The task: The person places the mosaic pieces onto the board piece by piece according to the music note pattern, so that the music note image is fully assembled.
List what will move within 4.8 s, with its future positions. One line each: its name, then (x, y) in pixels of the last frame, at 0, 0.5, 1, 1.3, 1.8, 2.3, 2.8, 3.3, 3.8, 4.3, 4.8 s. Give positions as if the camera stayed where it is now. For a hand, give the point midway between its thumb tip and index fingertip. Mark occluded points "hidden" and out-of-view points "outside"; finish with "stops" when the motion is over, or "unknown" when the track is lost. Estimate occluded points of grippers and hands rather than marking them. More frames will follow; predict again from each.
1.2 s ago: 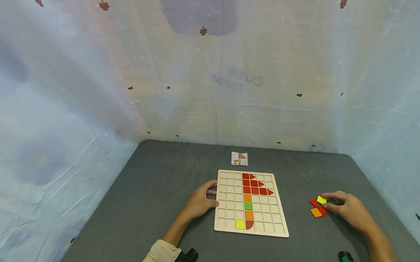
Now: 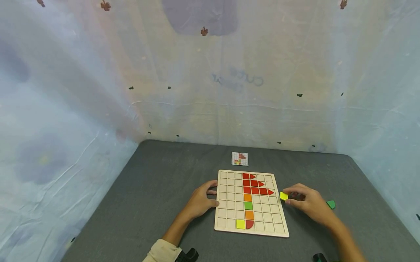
yellow square tile: (284, 196) (268, 199) (249, 205) (244, 208) (241, 213) stops
right hand: (282, 197) (266, 201) (248, 206) (241, 210) (238, 215) (237, 215) (239, 212) (257, 200) (283, 192) (301, 199) (311, 209)

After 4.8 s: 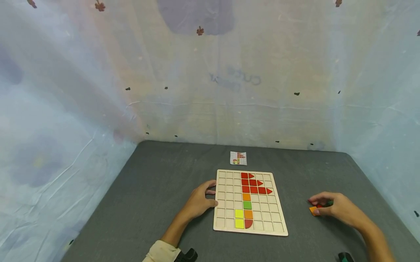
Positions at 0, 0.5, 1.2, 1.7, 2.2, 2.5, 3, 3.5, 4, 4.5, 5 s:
orange square tile: (314, 211) (315, 212) (313, 209) (299, 203) (279, 203) (270, 202) (254, 203) (241, 206) (232, 209) (231, 212) (230, 213)
right hand: (309, 207) (313, 212) (312, 212) (297, 206) (276, 206) (267, 205) (251, 206) (238, 208) (229, 212) stops

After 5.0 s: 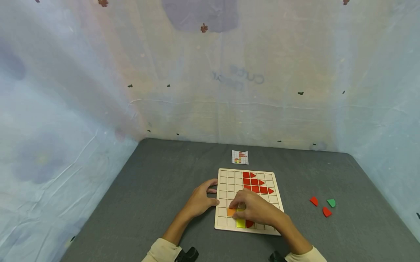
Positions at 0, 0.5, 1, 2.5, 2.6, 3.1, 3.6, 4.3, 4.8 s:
green quarter-circle tile: (331, 203) (331, 203) (331, 203) (331, 203) (331, 203) (328, 201) (326, 200) (314, 192) (300, 189)
right hand: (229, 213) (245, 204) (270, 190) (328, 197) (330, 199) (329, 200) (327, 201) (314, 194) (299, 192)

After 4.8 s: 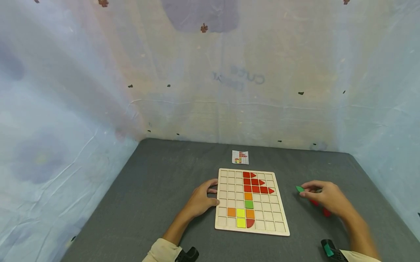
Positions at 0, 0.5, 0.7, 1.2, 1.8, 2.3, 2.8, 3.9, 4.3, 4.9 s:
green quarter-circle tile: (300, 189) (282, 192) (277, 193) (260, 200) (244, 209) (236, 215) (232, 221) stops
right hand: (299, 192) (281, 194) (275, 196) (260, 203) (243, 213) (234, 217) (230, 224) (236, 216) (254, 206) (280, 194)

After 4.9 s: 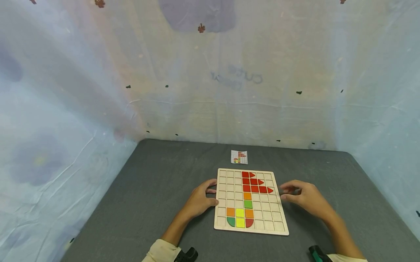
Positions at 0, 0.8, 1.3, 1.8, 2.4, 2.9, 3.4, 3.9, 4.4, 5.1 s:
red quarter-circle tile: hidden hidden (313, 199) (313, 197) (308, 195) (295, 193) (282, 193) (265, 192) (252, 195) (240, 201)
right hand: (278, 193) (304, 194) (308, 197) (310, 199) (305, 198) (291, 196) (277, 195) (262, 194) (248, 197) (236, 203)

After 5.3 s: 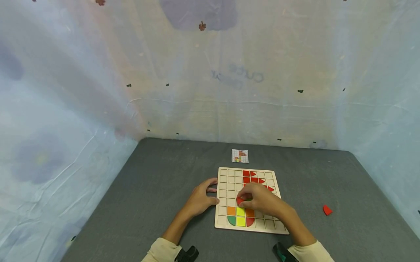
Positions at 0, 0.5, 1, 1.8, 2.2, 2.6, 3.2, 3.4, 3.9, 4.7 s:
red quarter-circle tile: (327, 210) (327, 210) (327, 210) hidden hidden hidden (330, 213) (331, 215) (331, 214) (315, 207)
right hand: (236, 204) (236, 204) (244, 199) (281, 197) (298, 201) (310, 206) (322, 212) (325, 213) (326, 215) (310, 208)

